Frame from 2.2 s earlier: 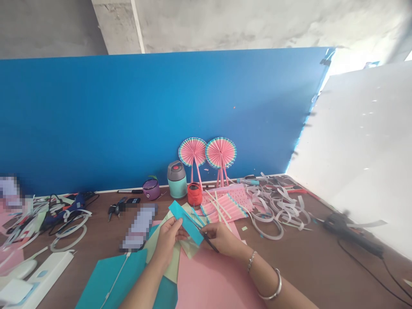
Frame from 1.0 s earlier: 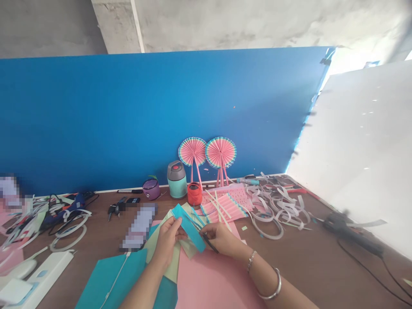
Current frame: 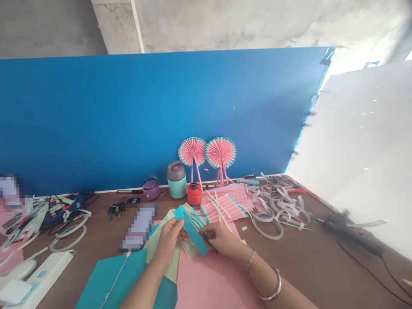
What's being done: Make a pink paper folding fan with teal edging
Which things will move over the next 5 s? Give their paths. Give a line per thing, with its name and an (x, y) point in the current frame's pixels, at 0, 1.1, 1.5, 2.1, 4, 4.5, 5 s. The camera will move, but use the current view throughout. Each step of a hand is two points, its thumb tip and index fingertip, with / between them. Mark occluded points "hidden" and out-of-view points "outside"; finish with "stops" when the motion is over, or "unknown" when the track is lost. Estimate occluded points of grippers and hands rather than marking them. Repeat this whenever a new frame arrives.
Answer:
black-handled scissors: (203, 233) (202, 233) (202, 233) (205, 229) (206, 225) (206, 226) (227, 216)
teal paper rectangle: (191, 230) (193, 233) (195, 234) (188, 230) (177, 226) stops
right hand: (208, 244)/(201, 246) (203, 243)/(198, 240) (205, 243)/(199, 241) (205, 239)/(203, 227) stops

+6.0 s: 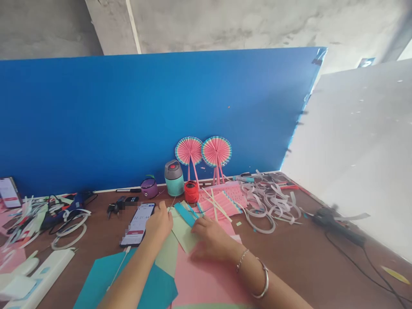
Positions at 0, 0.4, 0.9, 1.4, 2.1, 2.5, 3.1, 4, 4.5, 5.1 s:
black-handled scissors: (171, 206) (162, 219) stops
teal paper rectangle: (185, 215) (173, 207) stops
small light green paper piece: (184, 234) (184, 234) (191, 227) (187, 228) (172, 212) (181, 213) (179, 211) (187, 220) (182, 211) (186, 213)
left hand: (168, 212)/(164, 203) (183, 219)/(187, 207) (192, 234)/(193, 222) (178, 233)/(189, 226) (165, 221)/(169, 213) (174, 222)/(177, 212) (172, 221)/(176, 211) (183, 228)/(184, 210) (177, 224)/(181, 209) (184, 221)/(186, 209)
right hand: (195, 257)/(191, 235) (201, 232)/(197, 232) (207, 223)/(200, 220) (211, 229)/(196, 210) (205, 233)/(194, 222) (208, 221)/(202, 213) (201, 228)/(194, 221) (205, 225)/(200, 218) (206, 230)/(196, 225) (242, 205)/(242, 201)

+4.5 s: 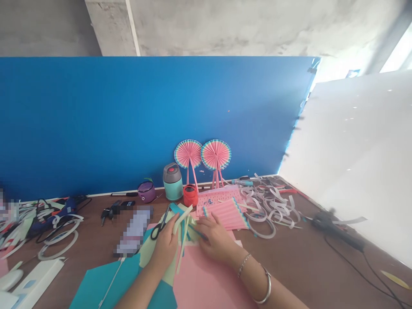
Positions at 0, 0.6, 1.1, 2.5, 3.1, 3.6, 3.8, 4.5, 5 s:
small light green paper piece: (183, 217) (186, 219) (182, 221) (173, 210) (174, 210) (176, 210) (176, 210) (187, 220) (187, 224)
left hand: (175, 230)/(179, 214) (183, 227)/(185, 214) (177, 227)/(182, 224) (167, 217)/(167, 223) (167, 218)/(167, 223) (168, 218)/(168, 225) (169, 218)/(169, 225) (182, 230)/(185, 229) (191, 246)/(198, 240)
right hand: (206, 236)/(195, 230) (242, 209)/(241, 205) (249, 203)/(246, 197) (186, 261)/(178, 250) (198, 243)/(194, 240) (209, 224)/(206, 222) (210, 226)/(204, 223) (209, 231)/(207, 230) (208, 231)/(208, 222)

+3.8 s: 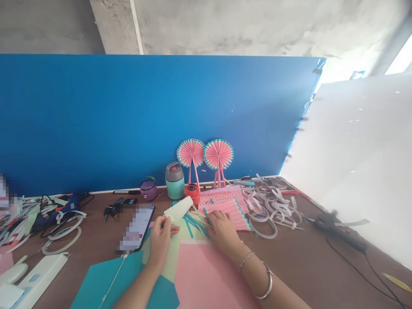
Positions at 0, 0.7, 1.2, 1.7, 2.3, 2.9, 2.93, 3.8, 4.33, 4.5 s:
small light green paper piece: (178, 209) (189, 218) (188, 222) stops
flat pink paper sheet: (210, 276) (210, 276) (210, 276) (210, 276) (210, 276) (210, 276) (210, 276) (217, 263) (219, 249) (218, 248)
left hand: (171, 216)/(171, 223) (183, 228)/(186, 227) (193, 245)/(200, 239) (201, 265)/(200, 265) (208, 286)/(212, 277) (211, 275)/(210, 283) (210, 276)/(210, 283) (194, 255)/(197, 250) (191, 238)/(187, 246) (191, 234)/(189, 244)
right hand: (211, 225)/(206, 222) (211, 230)/(208, 229) (209, 230)/(210, 221) (221, 216)/(216, 211) (216, 228)/(212, 227) (210, 247)/(212, 241) (211, 246)/(212, 240) (222, 253)/(217, 249) (228, 238)/(220, 236) (226, 234)/(219, 234)

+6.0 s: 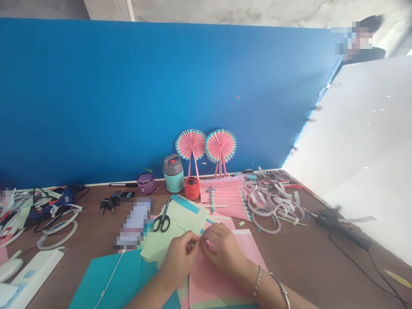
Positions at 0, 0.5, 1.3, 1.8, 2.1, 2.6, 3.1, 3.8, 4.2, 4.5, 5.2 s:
flat pink paper sheet: (221, 275) (221, 273) (225, 263) (224, 272) (224, 278) (221, 282) (221, 273) (217, 275) (221, 280) stops
thin teal paper strip: hidden hidden hidden hidden hidden (204, 231) (218, 220) (220, 240) (222, 237) (214, 236) (205, 239)
white tape backing strip: (201, 239) (202, 233) (222, 220) (296, 196) hidden hidden hidden hidden hidden hidden hidden
left hand: (201, 240)/(200, 253) (199, 238)/(196, 247) (194, 236)/(189, 243) (185, 247)/(182, 247) (183, 254)/(185, 252) (183, 257)/(186, 255) (180, 249)/(182, 250) (181, 250)/(184, 257) (193, 250)/(199, 240) (203, 243)/(208, 247) (185, 238)/(186, 236)
right hand: (206, 240)/(203, 246) (209, 236)/(207, 241) (230, 213)/(230, 216) (293, 195)/(297, 198) (238, 207)/(237, 207) (214, 240)/(210, 241) (232, 232)/(230, 231) (233, 234)/(233, 234) (232, 234)/(233, 234) (224, 237)/(224, 237) (233, 241)/(227, 243)

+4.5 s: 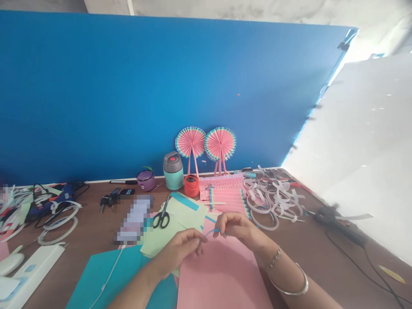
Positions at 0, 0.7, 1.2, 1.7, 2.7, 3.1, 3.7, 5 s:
thin teal paper strip: (213, 232) (204, 235) stops
left hand: (202, 239)/(208, 243) (184, 234)/(186, 232) (185, 236)/(185, 231) (180, 236)/(185, 232) (178, 236)/(186, 232) (178, 237)/(186, 233) (178, 237)/(187, 234) (180, 237)/(181, 234)
right hand: (223, 233)/(223, 234) (232, 237)/(226, 239) stops

